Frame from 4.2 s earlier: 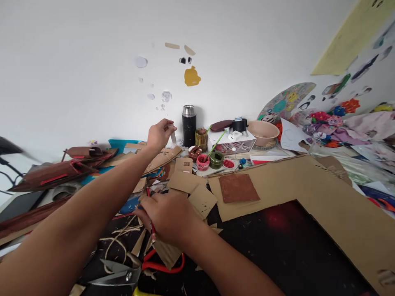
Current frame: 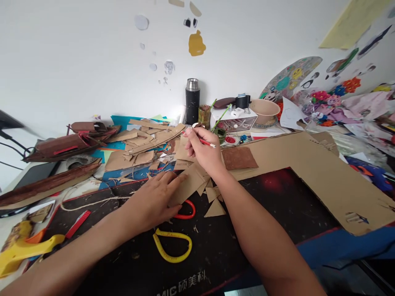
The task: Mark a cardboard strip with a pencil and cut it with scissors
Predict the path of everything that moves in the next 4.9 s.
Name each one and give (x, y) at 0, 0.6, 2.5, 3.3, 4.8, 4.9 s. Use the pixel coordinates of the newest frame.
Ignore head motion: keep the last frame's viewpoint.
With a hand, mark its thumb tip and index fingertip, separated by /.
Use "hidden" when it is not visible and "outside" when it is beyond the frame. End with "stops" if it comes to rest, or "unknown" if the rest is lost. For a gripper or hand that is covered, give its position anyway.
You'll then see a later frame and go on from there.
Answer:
scissors with red and yellow handles: (168, 232) (168, 232) (168, 232) (157, 224) (150, 187) (152, 186)
red pencil: (204, 142) (199, 145) (219, 160) (213, 164) stops
long rectangular cardboard strip: (188, 183) (178, 174) (74, 105) (52, 97) (122, 133) (131, 136)
left hand: (178, 201)/(187, 176) (165, 188)/(178, 165) (79, 122)/(93, 129) (66, 121)/(83, 126) (128, 144)/(133, 144) (133, 148)/(139, 147)
right hand: (186, 125)/(184, 137) (181, 130)/(179, 141) (223, 155)/(216, 153) (171, 242)/(175, 215) (143, 196)/(153, 198) (140, 197)/(153, 199)

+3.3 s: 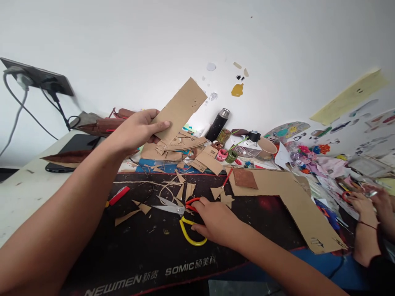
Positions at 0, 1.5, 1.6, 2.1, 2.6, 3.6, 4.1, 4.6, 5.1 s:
scissors with red and yellow handles: (182, 212) (196, 181) (198, 181) (206, 181) (202, 182) (181, 167) (192, 167) (196, 167) (200, 165)
long rectangular cardboard strip: (178, 111) (180, 137) (185, 141) (179, 138) (193, 126) (187, 112) (170, 102) (155, 100) (168, 107)
left hand: (176, 125)/(169, 127) (182, 145)/(178, 145) (185, 149)/(182, 148) (179, 147)/(174, 149) (183, 131)/(185, 133) (180, 120)/(178, 126) (170, 112)/(159, 123) (187, 127)/(180, 133) (191, 132)/(184, 140)
right hand: (193, 228)/(195, 210) (195, 185)/(193, 190) (193, 185)/(193, 190) (201, 184)/(196, 187) (195, 187)/(189, 190) (176, 166)/(171, 162) (194, 160)/(182, 162) (199, 157)/(185, 161) (213, 154)/(185, 168)

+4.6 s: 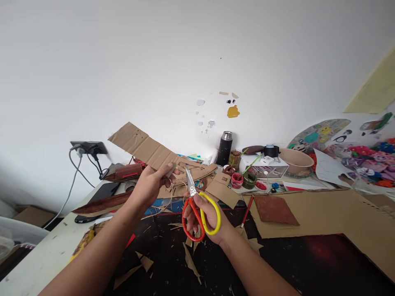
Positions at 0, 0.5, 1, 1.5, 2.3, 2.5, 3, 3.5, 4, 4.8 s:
long rectangular cardboard strip: (143, 147) (156, 150) (155, 152) (152, 160) stops
left hand: (177, 163)/(174, 169) (182, 166)/(179, 175) (177, 164)/(174, 172) (163, 161)/(160, 167) (165, 163)/(162, 166) (165, 163)/(162, 167) (164, 164)/(165, 164) stops
right hand: (195, 193)/(186, 198) (210, 187)/(184, 206) (205, 186)/(186, 191) (201, 185)/(187, 193) (198, 186)/(184, 195) (198, 186)/(184, 196) (198, 186)/(184, 196) (196, 187)/(182, 198) stops

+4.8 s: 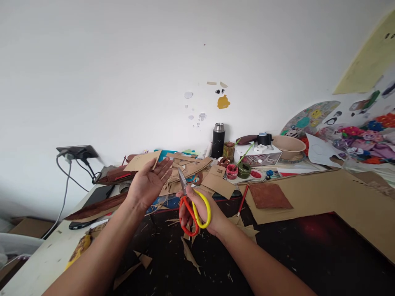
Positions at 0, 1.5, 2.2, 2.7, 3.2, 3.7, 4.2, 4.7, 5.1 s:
long rectangular cardboard strip: (143, 161) (143, 161) (143, 161) (145, 161) (150, 150) (154, 150) (156, 152) (155, 153) (149, 167)
left hand: (154, 161)/(158, 159) (156, 161)/(158, 159) (157, 161)/(160, 159) (159, 162)/(163, 160) (173, 165)/(172, 174) (181, 169)/(178, 182) (185, 170)/(180, 179) (185, 170)/(184, 180) (187, 174)/(184, 181)
right hand: (188, 183)/(175, 195) (195, 177)/(178, 192) (193, 179)/(175, 193) (191, 180)/(174, 193) (185, 187)/(179, 197) (183, 189)/(183, 199) (179, 191)/(184, 199) (179, 191)/(183, 198) (180, 190)/(189, 200)

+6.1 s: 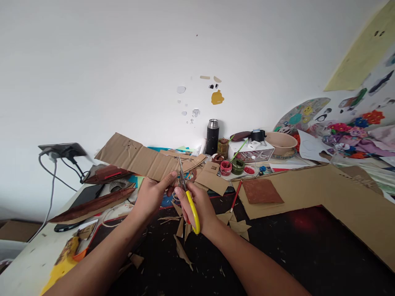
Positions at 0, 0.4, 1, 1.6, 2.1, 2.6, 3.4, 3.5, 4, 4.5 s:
long rectangular cardboard strip: (138, 159) (137, 159) (137, 159) (138, 159) (142, 152) (141, 150) (144, 150) (144, 150) (146, 150) (149, 150)
left hand: (178, 171)/(172, 185) (178, 172)/(172, 188) (178, 171)/(173, 188) (178, 171)/(171, 187) (176, 170)/(166, 180) (177, 169)/(164, 177) (176, 170)/(163, 178) (176, 170)/(164, 177) (175, 169)/(163, 177) (177, 171)/(164, 181)

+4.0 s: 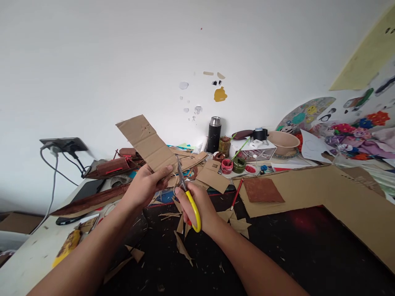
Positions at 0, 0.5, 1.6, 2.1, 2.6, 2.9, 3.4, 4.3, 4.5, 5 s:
long rectangular cardboard strip: (147, 146) (151, 146) (153, 148) (158, 146) (159, 146) (159, 146) (160, 148) (159, 148) (156, 144) (156, 145)

